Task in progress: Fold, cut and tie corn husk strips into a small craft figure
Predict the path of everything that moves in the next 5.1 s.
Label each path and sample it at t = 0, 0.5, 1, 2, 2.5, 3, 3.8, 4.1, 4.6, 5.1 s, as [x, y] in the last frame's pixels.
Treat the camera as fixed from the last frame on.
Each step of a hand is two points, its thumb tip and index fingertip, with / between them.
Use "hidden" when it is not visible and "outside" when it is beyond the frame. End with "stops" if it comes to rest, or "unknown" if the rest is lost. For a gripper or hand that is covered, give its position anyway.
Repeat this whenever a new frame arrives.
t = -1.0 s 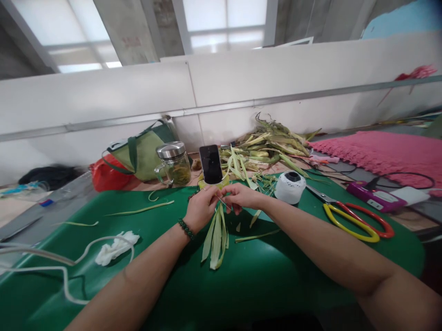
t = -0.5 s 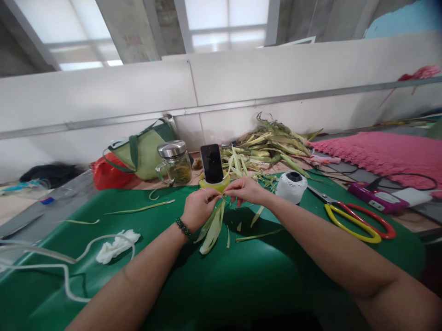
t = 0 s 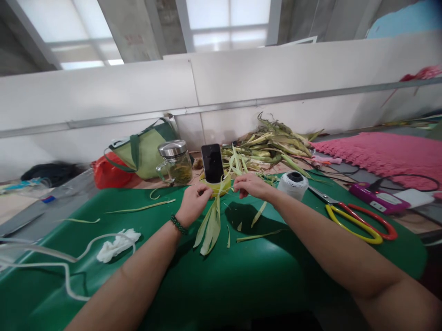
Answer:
corn husk strip bundle: [212, 221] [213, 221] [233, 232] [226, 227] [227, 227] [230, 238] [234, 239] [226, 238] [211, 230] [210, 232]
left hand: [212, 190]/[211, 200] [217, 188]/[216, 194] [226, 194]/[219, 203] [215, 186]/[211, 194] [214, 195]/[217, 198] [219, 198]/[218, 201] [231, 203]/[226, 208] [228, 199]/[223, 201] [223, 194]/[218, 200] [222, 193]/[218, 199]
right hand: [235, 188]/[236, 192] [228, 187]/[232, 190] [228, 199]/[235, 200] [226, 182]/[229, 184] [232, 185]/[241, 192] [231, 204]/[229, 207] [228, 200]/[221, 192] [226, 205]/[219, 200] [220, 202]/[226, 205] [218, 203]/[223, 204]

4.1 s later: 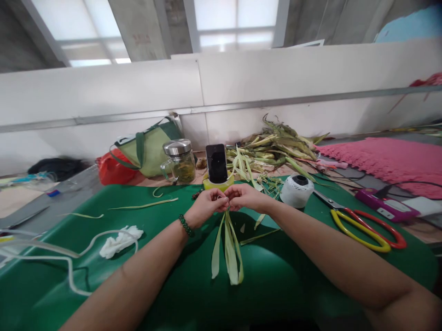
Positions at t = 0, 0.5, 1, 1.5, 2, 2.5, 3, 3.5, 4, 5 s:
corn husk strip bundle: [229, 239] [214, 230] [213, 233] [211, 237] [215, 235] [217, 235] [217, 235] [218, 233] [217, 235] [225, 231]
left hand: [232, 200]/[227, 201] [227, 194]/[222, 200] [226, 194]/[222, 199] [224, 194]/[220, 199] [220, 195]/[215, 189] [222, 204]/[227, 199] [225, 196]/[224, 193] [224, 204]/[222, 204] [224, 202]/[223, 195] [221, 202]/[221, 202]
right hand: [229, 206]/[223, 200] [223, 203]/[229, 206] [222, 203]/[226, 204] [217, 205]/[223, 205] [223, 202]/[227, 205] [222, 200]/[228, 203] [224, 201]/[227, 204] stops

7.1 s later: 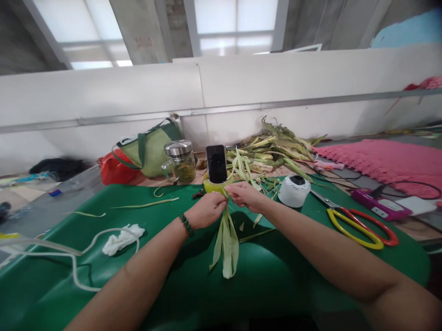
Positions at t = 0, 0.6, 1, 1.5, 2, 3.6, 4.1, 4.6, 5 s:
corn husk strip bundle: [227, 236] [230, 232] [226, 223] [222, 228] [205, 224] [235, 228] [207, 244] [210, 242] [211, 244]
scissors with red and yellow handles: [346, 217] [346, 217] [346, 217] [346, 217] [346, 217] [346, 217] [347, 213] outside [372, 306]
left hand: [226, 201]/[221, 211] [227, 201]/[221, 209] [222, 190]/[219, 201] [234, 205]/[231, 182] [228, 199]/[230, 202] [236, 200]/[229, 200] [239, 221]/[232, 219] [234, 214]/[230, 210] [236, 217]/[231, 211]
right hand: [225, 186]/[237, 193] [227, 184]/[237, 192] [221, 198]/[227, 192] [223, 192]/[228, 198] [227, 187]/[231, 191] [235, 199]/[236, 199] [359, 216]/[352, 211] [409, 262]/[402, 240] outside/[320, 271]

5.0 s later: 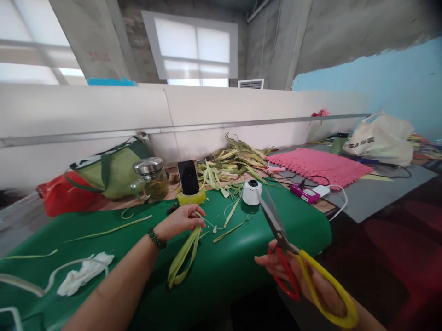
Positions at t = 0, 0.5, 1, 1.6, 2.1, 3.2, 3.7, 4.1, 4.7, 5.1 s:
corn husk strip bundle: [188, 249] [187, 248] [199, 244] [204, 245] [207, 247] [195, 235] [195, 232] [199, 227] [203, 226] [202, 226]
scissors with red and yellow handles: [291, 256] [266, 256] [247, 274] [241, 266] [239, 264] hidden [279, 199] stops
left hand: [208, 221]/[204, 217] [206, 223]/[202, 217] [206, 222]/[202, 214] [209, 223]/[204, 214] [212, 228]/[207, 217] [200, 204]/[194, 190] [198, 204]/[184, 186] [198, 201]/[189, 186] [199, 201]/[195, 209] [199, 201]/[192, 211]
right hand: [307, 271]/[268, 246] [270, 237]/[244, 257] [240, 285]/[240, 283] [235, 267]/[232, 279] [233, 264]/[230, 278] unknown

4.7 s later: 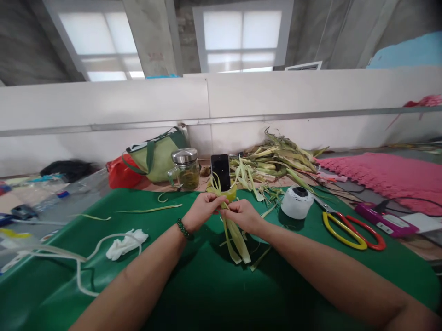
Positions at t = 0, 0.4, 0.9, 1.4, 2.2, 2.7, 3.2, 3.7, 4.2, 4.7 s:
corn husk strip bundle: [232, 230] [232, 230] [233, 225] [240, 221] [220, 186] [218, 196] [226, 194] [221, 200] [227, 199] [230, 196]
left hand: [232, 200]/[225, 208] [231, 201]/[222, 210] [227, 196]/[220, 206] [229, 211]/[227, 220] [235, 200]/[239, 201] [235, 202]/[232, 212] [240, 203]/[235, 211] [221, 192]/[222, 195] [237, 205]/[239, 212] [233, 197]/[234, 207]
right hand: [221, 211]/[238, 217] [219, 212]/[238, 217] [222, 208]/[238, 217] [233, 208]/[233, 213] [269, 165]/[262, 174] [233, 197]/[237, 200] [233, 199]/[233, 186] [234, 222]/[217, 217] [236, 185]/[237, 200] [239, 188]/[241, 188]

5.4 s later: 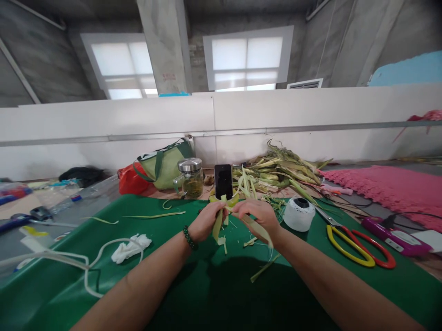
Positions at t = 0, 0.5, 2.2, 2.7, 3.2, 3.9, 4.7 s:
corn husk strip bundle: [229, 210] [227, 207] [238, 208] [239, 211] [238, 209] [230, 208] [227, 203]
left hand: [226, 201]/[225, 217] [224, 195]/[224, 210] [238, 205]/[240, 217] [244, 215]/[243, 221] unknown
right hand: [237, 214]/[240, 222] [243, 213]/[240, 224] [241, 198]/[245, 209] [245, 196]/[247, 206] [247, 191]/[252, 200] [236, 206]/[236, 221] [238, 205]/[233, 213]

